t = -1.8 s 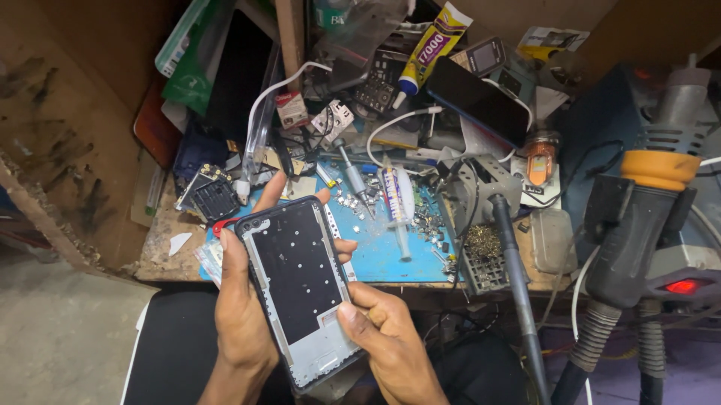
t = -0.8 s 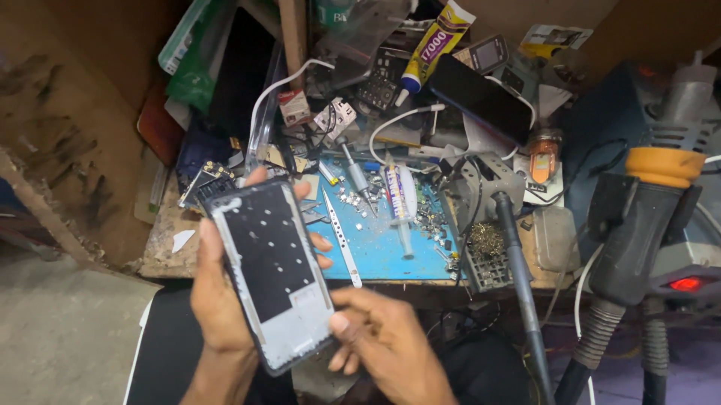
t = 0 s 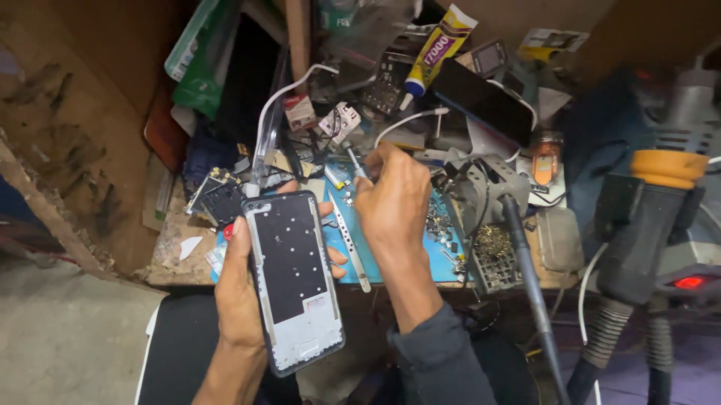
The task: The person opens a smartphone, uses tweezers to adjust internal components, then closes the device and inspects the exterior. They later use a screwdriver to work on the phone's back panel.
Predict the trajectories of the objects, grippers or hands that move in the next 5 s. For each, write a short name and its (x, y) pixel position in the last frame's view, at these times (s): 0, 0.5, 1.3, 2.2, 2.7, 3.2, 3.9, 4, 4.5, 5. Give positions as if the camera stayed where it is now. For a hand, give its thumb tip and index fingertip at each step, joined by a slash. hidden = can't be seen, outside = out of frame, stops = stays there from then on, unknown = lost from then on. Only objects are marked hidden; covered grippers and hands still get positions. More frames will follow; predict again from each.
black and silver smartphone frame: (294, 282) (294, 282) (290, 285) (314, 302) (334, 328) (338, 328) (342, 328) (341, 328) (341, 328) (345, 335)
silver precision screwdriver: (364, 178) (370, 166) (373, 267) (418, 270) (429, 264) stops
perforated metal tweezers: (348, 241) (348, 241) (349, 232) (365, 216) stops
left hand: (236, 220)/(292, 185) (238, 220)/(295, 186) (234, 221)/(292, 189) (271, 232)/(320, 208) (304, 262)/(344, 247) (315, 257)/(352, 244) (321, 256)/(362, 250) (321, 255)/(362, 249) (326, 255)/(364, 250) (332, 265)/(369, 259)
right hand: (362, 177)/(371, 162) (381, 177)/(385, 143) (372, 277)/(373, 264) (416, 266)/(419, 253) (418, 264)/(454, 238) (413, 265)/(446, 245) (416, 265)/(448, 248) (417, 265)/(449, 248) (412, 266)/(444, 251) (411, 273)/(448, 256)

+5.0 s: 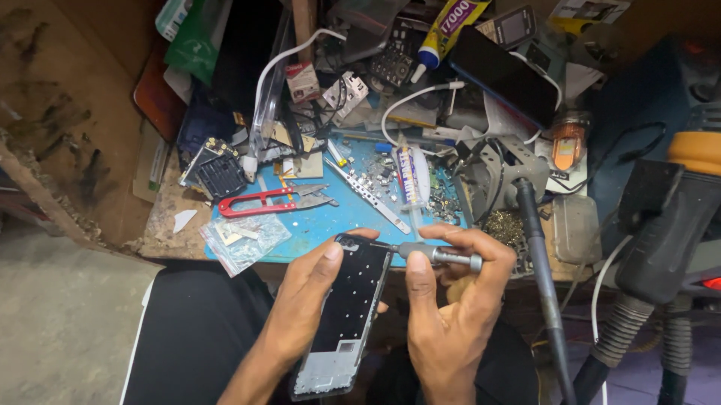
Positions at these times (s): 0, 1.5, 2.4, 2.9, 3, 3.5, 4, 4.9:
right hand: (414, 257)/(455, 242) (419, 245)/(449, 240) (419, 242)/(444, 236) (419, 237)/(447, 232) (419, 247)/(442, 234) (417, 246)/(444, 236) (424, 244)/(451, 235) (419, 241)/(456, 237)

